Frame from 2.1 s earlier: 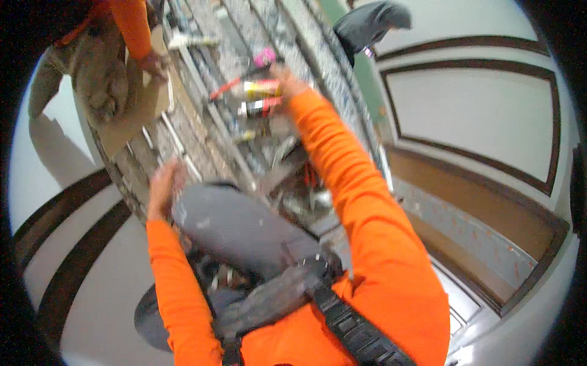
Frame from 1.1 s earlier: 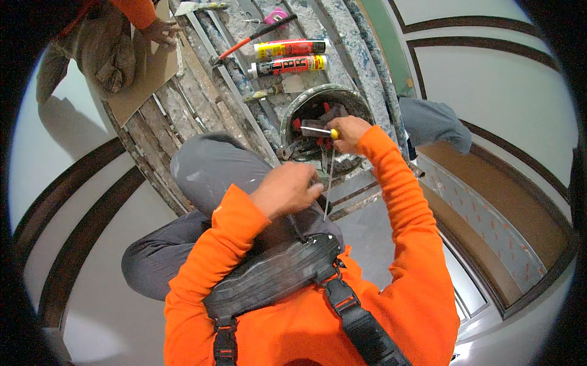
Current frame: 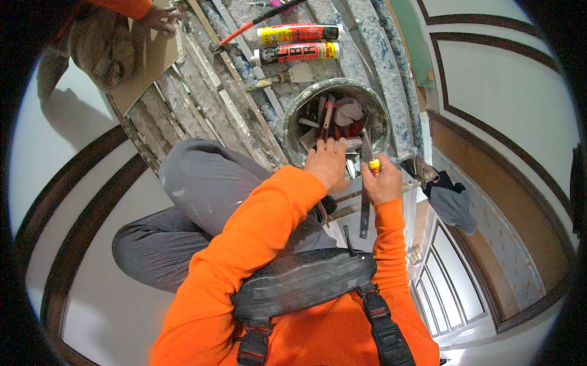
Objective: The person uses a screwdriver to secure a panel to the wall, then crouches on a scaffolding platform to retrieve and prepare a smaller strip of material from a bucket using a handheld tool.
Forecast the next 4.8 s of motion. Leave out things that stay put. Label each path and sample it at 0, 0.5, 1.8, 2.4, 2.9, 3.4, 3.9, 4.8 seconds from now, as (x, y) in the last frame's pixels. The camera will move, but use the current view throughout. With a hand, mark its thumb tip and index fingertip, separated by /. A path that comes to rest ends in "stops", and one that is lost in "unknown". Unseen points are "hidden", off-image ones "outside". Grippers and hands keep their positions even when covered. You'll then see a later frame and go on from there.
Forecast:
red and yellow screwdriver: (374, 165) (330, 118) hidden (337, 139) (384, 145) (371, 189) (370, 181) (367, 178)
long flat metal blade: (366, 188) (346, 194) (346, 194) (346, 194) (354, 182) (362, 185) (361, 180) (360, 180)
left hand: (346, 180)/(338, 139) (337, 192)/(335, 174) (224, 178)/(224, 152) (288, 156)/(293, 142) (330, 117)/(324, 115) (322, 144)/(318, 140) (330, 98)/(324, 91) (310, 133)/(309, 131)
right hand: (363, 162)/(371, 161) (330, 118)/(330, 114) (318, 105)/(318, 99) (337, 137)/(332, 131) (362, 136)/(376, 124) (358, 182)/(366, 178) (357, 176)/(366, 174) (356, 173)/(365, 173)

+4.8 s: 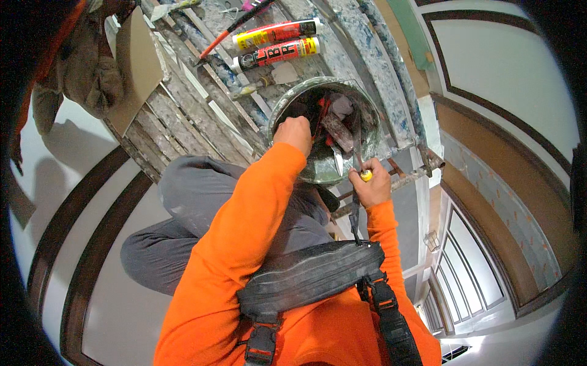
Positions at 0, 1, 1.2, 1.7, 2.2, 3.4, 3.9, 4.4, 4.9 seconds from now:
red and yellow screwdriver: (365, 175) (363, 174) (364, 178) (363, 163) (202, 178) (106, 212) (162, 207) (146, 200) (123, 188)
narrow beige board strip: hidden (107, 174) (107, 174) (107, 174) (107, 174) (110, 174) (169, 179) (206, 163) (198, 174)
long flat metal blade: (356, 178) (354, 181) (355, 181) (353, 192) (353, 192) (353, 192) (353, 192) hidden hidden
left hand: (302, 134)/(301, 132) (324, 134)/(321, 130) (323, 136)/(324, 133) (329, 164)/(326, 138) (171, 152)/(188, 152) (104, 174)/(106, 172) (171, 204)/(169, 199) (190, 179)/(186, 173) (109, 167)/(120, 150)
right hand: (353, 170)/(363, 170) (351, 172)/(363, 167) (350, 177)/(362, 170) (351, 156)/(357, 153) (294, 151)/(288, 139) (319, 106)/(320, 100) (336, 111)/(343, 104) (158, 146)/(154, 134) (95, 185)/(95, 178)

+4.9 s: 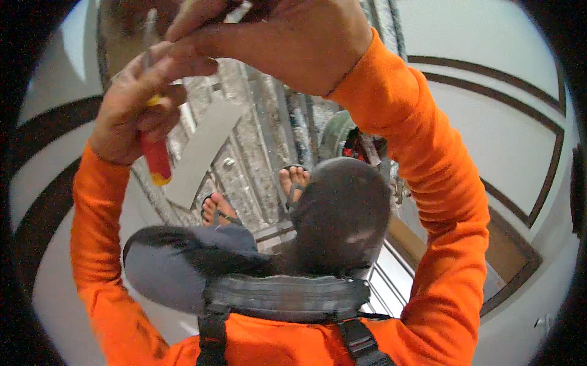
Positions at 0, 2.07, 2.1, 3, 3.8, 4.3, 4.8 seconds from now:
red and yellow screwdriver: (153, 119) (214, 146) (210, 150) (191, 224) (191, 216) (193, 213) (192, 212)
narrow beige board strip: (204, 151) (204, 151) (204, 151) (192, 164) (189, 165) (191, 163) (182, 171)
small dark screw: hidden hidden hidden (194, 141) hidden hidden (172, 166)
left hand: (161, 63)/(187, 55) (259, 102)/(254, 95) (259, 103)/(254, 94) (174, 200)/(176, 198) (175, 191)/(178, 189) (180, 188)/(183, 185) (180, 183)/(182, 180)
right hand: (175, 49)/(181, 38) (383, 127)/(376, 120) (381, 125)/(373, 120) (234, 109)/(235, 103) (230, 111)/(233, 108) (223, 114)/(229, 108) (203, 108)/(225, 101)

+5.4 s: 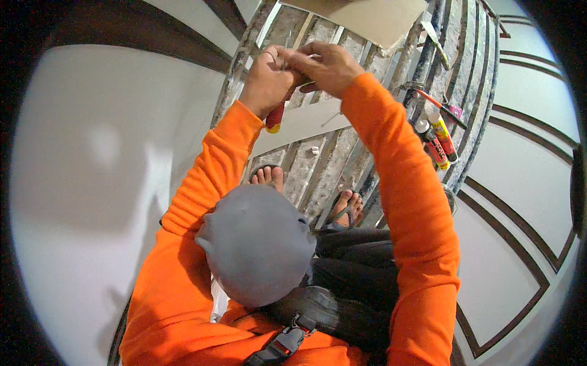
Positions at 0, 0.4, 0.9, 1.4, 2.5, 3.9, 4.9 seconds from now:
red and yellow screwdriver: (275, 112) (245, 139) (235, 146) (254, 141) (269, 131) (405, 59) (371, 96)
narrow beige board strip: (301, 124) (301, 124) (285, 126) (308, 117) (328, 112) (333, 113) (333, 114)
small dark screw: hidden (260, 100) hidden hidden hidden (308, 126) (308, 126)
left hand: (303, 66)/(296, 55) (262, 101)/(257, 100) (251, 151)/(232, 132) (269, 146)/(251, 130) (286, 137)/(268, 124) (326, 56)/(325, 54) (324, 118)/(310, 100)
right hand: (284, 54)/(291, 64) (264, 97)/(265, 98) (259, 144)/(262, 139) (279, 135)/(282, 131) (299, 130)/(300, 126) (394, 75)/(397, 70) (369, 100)/(375, 100)

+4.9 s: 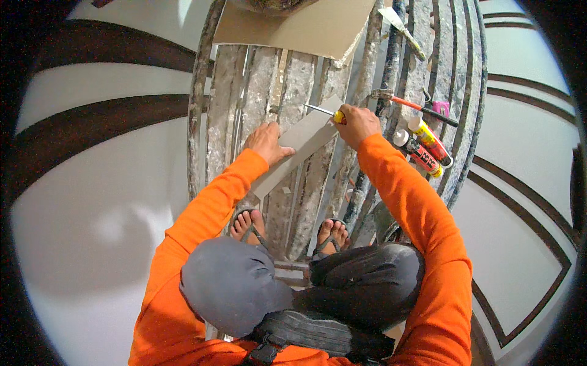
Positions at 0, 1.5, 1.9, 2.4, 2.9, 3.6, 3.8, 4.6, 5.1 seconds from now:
red and yellow screwdriver: (338, 116) (327, 112) (330, 107) (348, 114) (358, 123) (341, 119) (340, 121) (334, 117) (327, 118)
narrow beige board strip: (299, 146) (294, 161) (283, 159) (286, 165) stops
left hand: (292, 151)/(275, 135) (292, 149)/(284, 137) (323, 122)/(319, 113) (329, 123)/(326, 117) (330, 119)/(327, 119) (330, 120)/(327, 118) stops
right hand: (335, 122)/(343, 118) (326, 119)/(332, 115) (318, 120)/(332, 113) (350, 122)/(354, 114) (362, 128)/(366, 120) (350, 123)/(355, 120) (346, 117)/(349, 114) (340, 122)/(343, 109) (330, 121)/(336, 109)

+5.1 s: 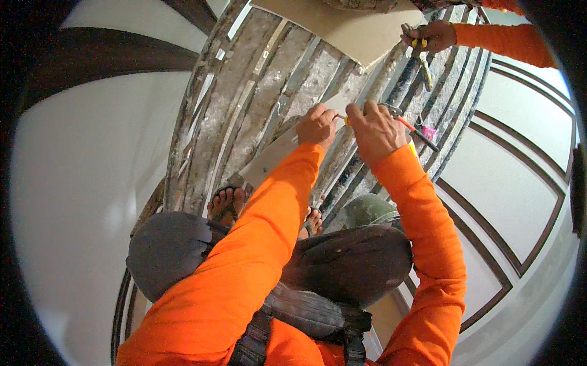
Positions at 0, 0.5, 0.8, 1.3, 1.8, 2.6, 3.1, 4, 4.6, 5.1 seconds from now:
red and yellow screwdriver: (348, 120) (347, 121) (375, 115) (448, 157) (440, 190) (419, 235) (420, 230) (366, 190) (339, 174) (333, 172)
narrow beige board strip: (284, 148) (286, 145) (283, 141) (299, 129) (295, 131) (396, 137) (411, 145) (344, 123) (333, 122) (338, 125)
small dark screw: (336, 115) (334, 115) (333, 115) (333, 115) (334, 113) (432, 87) (459, 103) (374, 91) (363, 97) (363, 97)
small dark screw: (265, 169) (265, 169) hidden hidden hidden (394, 208) (399, 221) (337, 169) (317, 163) (317, 162)
left hand: (336, 120)/(334, 116) (335, 118)/(334, 114) (335, 118)/(325, 99) (297, 148)/(272, 119) (293, 142)/(269, 122) (400, 152)/(400, 137) (415, 160)/(416, 146) (337, 138)/(337, 125) (314, 142)/(312, 121) (315, 159)/(315, 154)
right hand: (350, 123)/(358, 115) (354, 133)/(360, 124) (382, 118)/(395, 123) (453, 182)/(434, 156) (439, 207)/(432, 176) (421, 244)/(428, 237) (422, 238)/(428, 233) (373, 196)/(376, 191) (345, 182)/(347, 177) (339, 181)/(340, 176)

